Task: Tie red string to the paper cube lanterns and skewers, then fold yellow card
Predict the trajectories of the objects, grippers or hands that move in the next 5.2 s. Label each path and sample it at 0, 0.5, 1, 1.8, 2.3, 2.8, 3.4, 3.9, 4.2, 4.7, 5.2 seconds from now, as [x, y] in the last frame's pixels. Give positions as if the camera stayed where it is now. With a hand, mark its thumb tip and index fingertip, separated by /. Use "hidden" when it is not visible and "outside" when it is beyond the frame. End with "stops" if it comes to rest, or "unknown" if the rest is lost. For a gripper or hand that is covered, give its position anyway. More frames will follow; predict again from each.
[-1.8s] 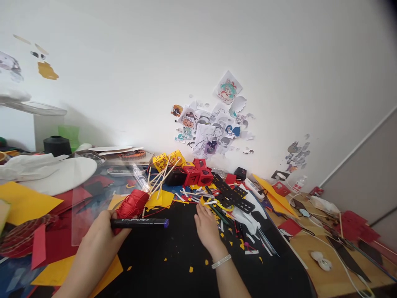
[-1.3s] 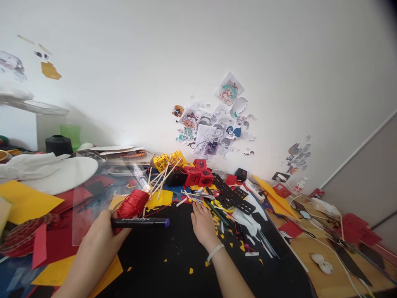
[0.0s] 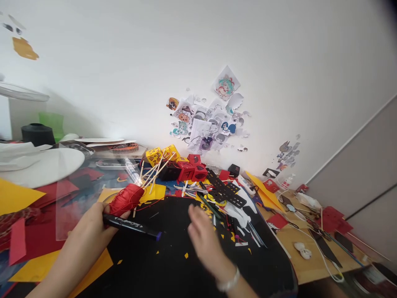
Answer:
red string spool: [126, 199] [127, 200] [126, 200] [124, 199] [125, 199] [123, 199] [123, 199] [122, 199] [123, 200] [132, 196] [115, 174]
black marker with purple end: [133, 228] [133, 227] [131, 227] [130, 226] [131, 226] [129, 224] [129, 224] [127, 225] [134, 227] [145, 218] [131, 177]
small yellow paper scraps: [207, 212] [207, 210] [210, 212] [210, 212] [210, 212] [210, 212] [211, 213] stops
left hand: [127, 213]/[109, 218] [127, 213]/[111, 217] [126, 214]/[109, 219] [125, 214]/[108, 219] [127, 212]/[108, 218] [124, 211]/[107, 217] [126, 213]/[106, 220] [122, 213]/[105, 219] [116, 217]/[107, 217] [122, 209]/[120, 207] [117, 182]/[100, 183]
right hand: [187, 233]/[186, 213] [211, 232]/[205, 215] [213, 259]/[206, 237] [212, 280]/[204, 261] [217, 253]/[215, 233] [180, 248]/[182, 229] [202, 234]/[200, 223] [195, 216]/[197, 208] [197, 212]/[195, 207] [194, 216]/[187, 215] [193, 219]/[186, 221]

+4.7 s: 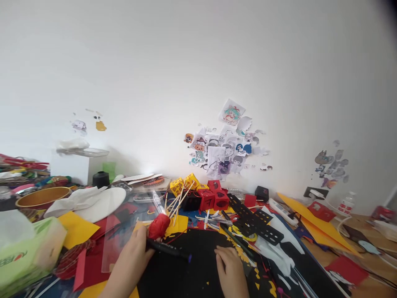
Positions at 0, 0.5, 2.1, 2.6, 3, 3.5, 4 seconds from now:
red string spool: [159, 227] [146, 206] [142, 217] stops
black marker with purple end: [169, 251] [158, 208] [135, 207] stops
black pencil with red end: hidden hidden hidden [252, 247] [254, 248] [291, 268] [304, 292]
left hand: [151, 241]/[150, 238] [148, 213]/[136, 215] unknown
right hand: [218, 252]/[212, 250] [219, 255]/[212, 257] outside [272, 270]/[262, 262] [274, 270]/[264, 258] [313, 281]/[303, 276] [334, 296]/[315, 292]

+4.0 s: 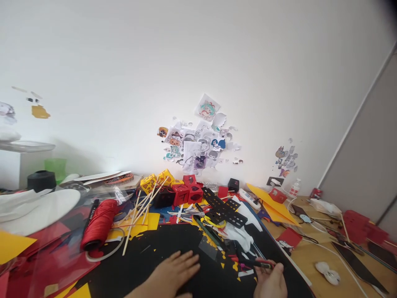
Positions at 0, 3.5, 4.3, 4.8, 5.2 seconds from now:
black pencil with red end: [259, 264] hidden hidden [161, 266] [177, 267]
large yellow card sheet: hidden outside outside [169, 257] [172, 253]

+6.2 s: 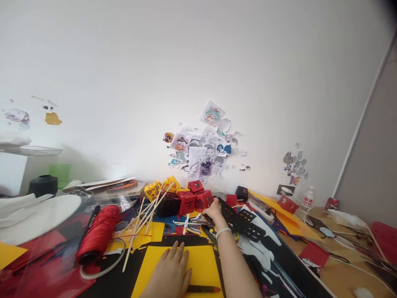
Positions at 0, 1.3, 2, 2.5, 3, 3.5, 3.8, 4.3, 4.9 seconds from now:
black pencil with red end: [203, 289] [203, 289] [203, 289] [203, 289] [203, 289] [203, 289] [203, 289] [203, 289] [202, 280]

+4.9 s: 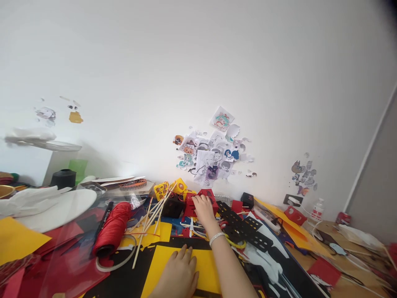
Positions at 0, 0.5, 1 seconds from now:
black pencil with red end: [209, 284] [208, 276] [200, 258]
large yellow card sheet: [185, 275] [185, 275] [193, 285]
left hand: [197, 269]/[197, 259] [195, 279]/[194, 272] [190, 257]/[189, 260]
right hand: [195, 210]/[190, 198] [201, 252]/[206, 259] [203, 263]/[207, 262]

